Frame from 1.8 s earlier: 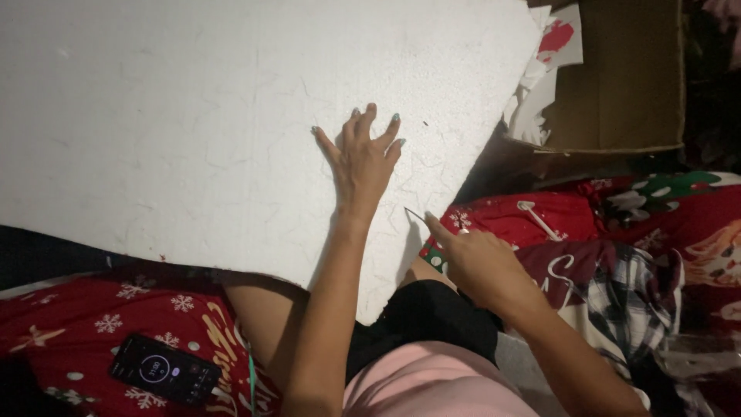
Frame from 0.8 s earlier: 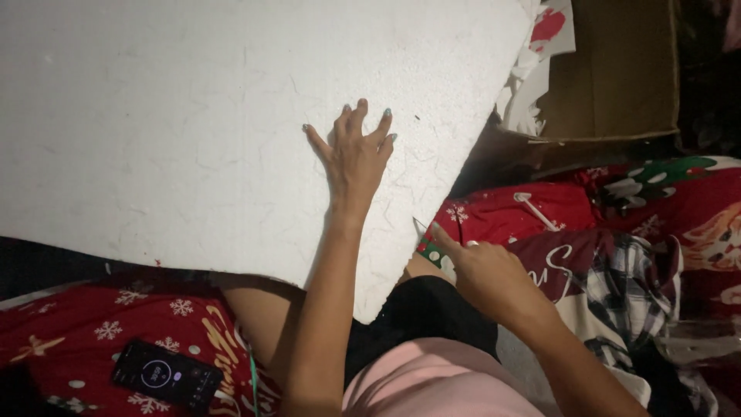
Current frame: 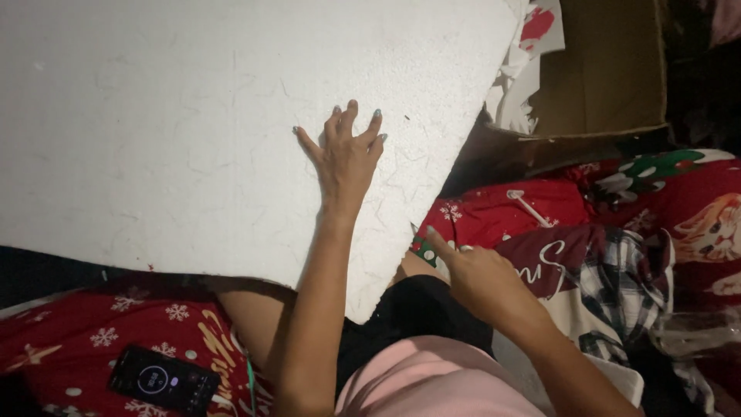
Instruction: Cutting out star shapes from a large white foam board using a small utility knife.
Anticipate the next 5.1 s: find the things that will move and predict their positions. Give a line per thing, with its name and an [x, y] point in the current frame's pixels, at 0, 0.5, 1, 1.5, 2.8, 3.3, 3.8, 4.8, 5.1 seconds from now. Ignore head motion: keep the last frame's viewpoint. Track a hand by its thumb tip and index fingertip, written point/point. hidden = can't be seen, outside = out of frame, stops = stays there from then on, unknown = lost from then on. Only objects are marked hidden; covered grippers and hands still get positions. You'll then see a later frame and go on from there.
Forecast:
green utility knife: [421, 235] [422, 235] [423, 236] [421, 240] [459, 125] [408, 181] [394, 174] [399, 175] [394, 179]
large white foam board: [232, 114] [233, 111] [231, 108] [233, 110] [203, 121] [206, 116] [206, 124] stops
left hand: [381, 139]/[381, 123] [380, 140]/[381, 124] [380, 139]/[381, 121] [380, 140]/[380, 124] [365, 134]/[359, 107] [376, 135]/[363, 106] stops
right hand: [462, 278]/[432, 237] [457, 275]/[429, 230] [454, 268]/[429, 232] [447, 266]/[423, 235] [449, 149]/[456, 135] [414, 210]/[405, 174] [397, 195]/[385, 171] [401, 189]/[394, 177] [393, 200]/[391, 193]

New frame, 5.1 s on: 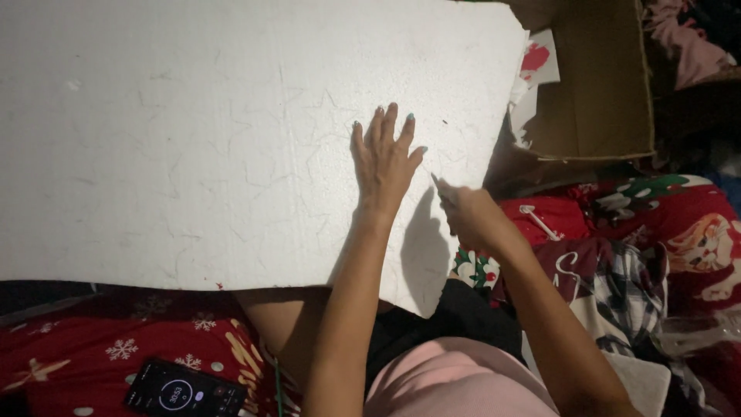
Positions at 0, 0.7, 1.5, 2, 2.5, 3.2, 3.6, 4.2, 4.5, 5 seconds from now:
green utility knife: [441, 189] [438, 196] [441, 199] [477, 162] [468, 135] [456, 124] [448, 121] [448, 126] [452, 118] [451, 103]
large white foam board: [259, 132] [260, 134] [261, 129] [267, 125] [278, 129] [277, 125] [275, 126] [269, 125] [275, 123] [278, 127]
left hand: [423, 148]/[412, 122] [423, 148]/[411, 121] [423, 148]/[411, 120] [424, 148]/[414, 120] [423, 146]/[414, 120] [415, 149]/[414, 119] [409, 159]/[414, 119] [410, 159]/[416, 117] [411, 158]/[417, 119] [418, 153]/[411, 139]
right hand: [442, 209]/[435, 202] [441, 218]/[429, 195] [441, 222]/[438, 221] [497, 186]/[472, 159] [480, 141]/[457, 147] [468, 141]/[448, 144] [460, 136]/[446, 138] [457, 139]/[444, 140] [454, 139]/[439, 137] [461, 119]/[447, 122]

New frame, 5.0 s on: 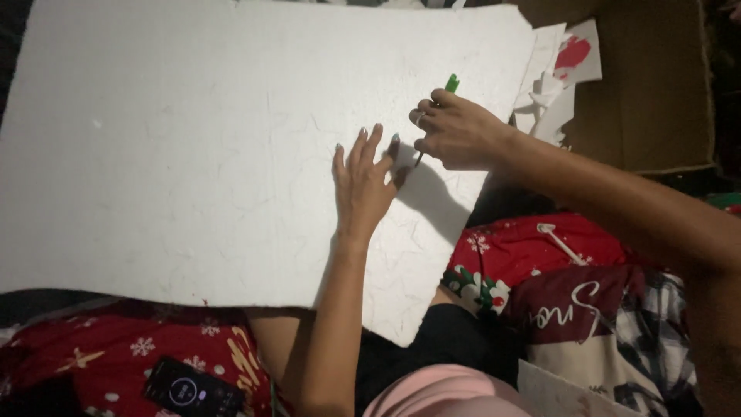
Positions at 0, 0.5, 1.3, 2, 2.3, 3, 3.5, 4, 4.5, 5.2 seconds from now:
green utility knife: [433, 124] [437, 135] [430, 132] [433, 122] [439, 104] [456, 141] [441, 154] [432, 156] stops
left hand: [402, 175]/[396, 160] [397, 178]/[398, 142] [401, 175]/[397, 153] [397, 178]/[398, 157] [399, 172]/[396, 148] [404, 168]/[400, 143] stops
right hand: [444, 140]/[430, 144] [446, 157]/[434, 157] [440, 150]/[425, 154] [440, 143]/[429, 146] [444, 132]/[434, 125] [478, 149]/[474, 151] [464, 160]/[447, 156] [452, 162]/[437, 162] [451, 155]/[441, 159] [454, 148]/[450, 156]

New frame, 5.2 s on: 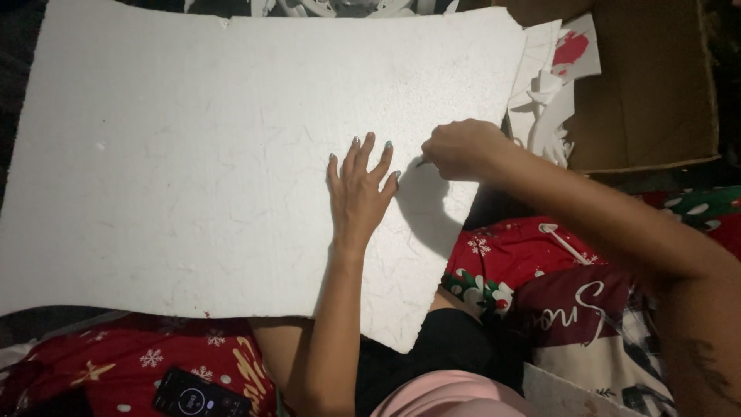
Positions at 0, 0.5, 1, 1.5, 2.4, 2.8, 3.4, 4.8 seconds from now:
green utility knife: [425, 161] [426, 160] [430, 161] [422, 178] [423, 191] [423, 193] [426, 195] [448, 196]
large white foam board: [257, 164] [258, 165] [252, 174] [247, 177] [255, 167] [263, 165] stops
left hand: [397, 174]/[392, 149] [396, 174]/[392, 149] [397, 180]/[392, 151] [390, 189]/[391, 160] [399, 176]/[389, 153] stops
right hand: [447, 154]/[444, 162] [445, 158]/[446, 166] [446, 169]/[430, 164] [442, 177]/[437, 181] [448, 196]/[429, 200] [446, 197]/[429, 200] [452, 204]/[433, 204] [475, 210]/[454, 209]

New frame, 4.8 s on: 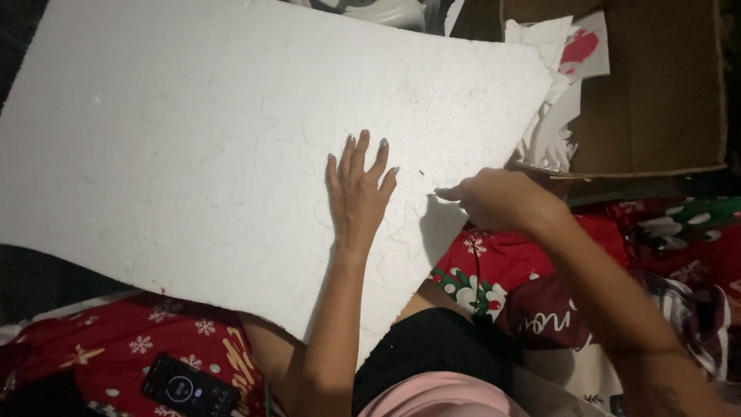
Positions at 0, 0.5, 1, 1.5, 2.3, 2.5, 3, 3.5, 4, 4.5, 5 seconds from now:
green utility knife: [443, 195] [445, 196] [447, 198] [453, 200] [453, 211] [452, 213] [450, 213] [453, 224] [459, 236] [467, 245] [476, 256]
left hand: [395, 171]/[386, 147] [395, 170]/[388, 147] [395, 170]/[387, 146] [412, 177]/[387, 145] stops
right hand: [470, 210]/[449, 207] [475, 209]/[449, 203] [475, 212]/[452, 206] [484, 223]/[451, 205] [471, 251]/[453, 215] [472, 251]/[453, 217] [469, 256]/[447, 215] [469, 255]/[454, 229] [476, 270]/[461, 250] [478, 286]/[462, 255] [495, 291]/[478, 263]

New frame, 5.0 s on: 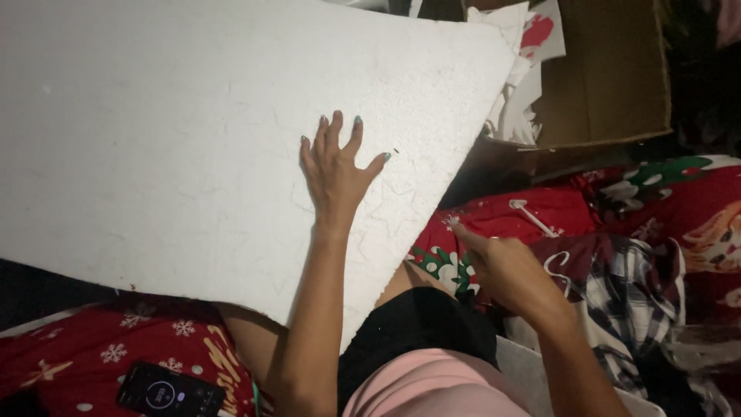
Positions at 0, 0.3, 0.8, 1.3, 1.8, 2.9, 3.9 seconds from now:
green utility knife: [453, 227] [429, 190] [422, 188] [423, 187] [430, 198] [439, 212] [442, 212]
right hand: [473, 258]/[455, 234] [445, 221]/[428, 195] [442, 221]/[424, 196] [441, 218]/[418, 192] [450, 229]/[432, 205] [451, 239]/[431, 218] [454, 239]/[434, 220]

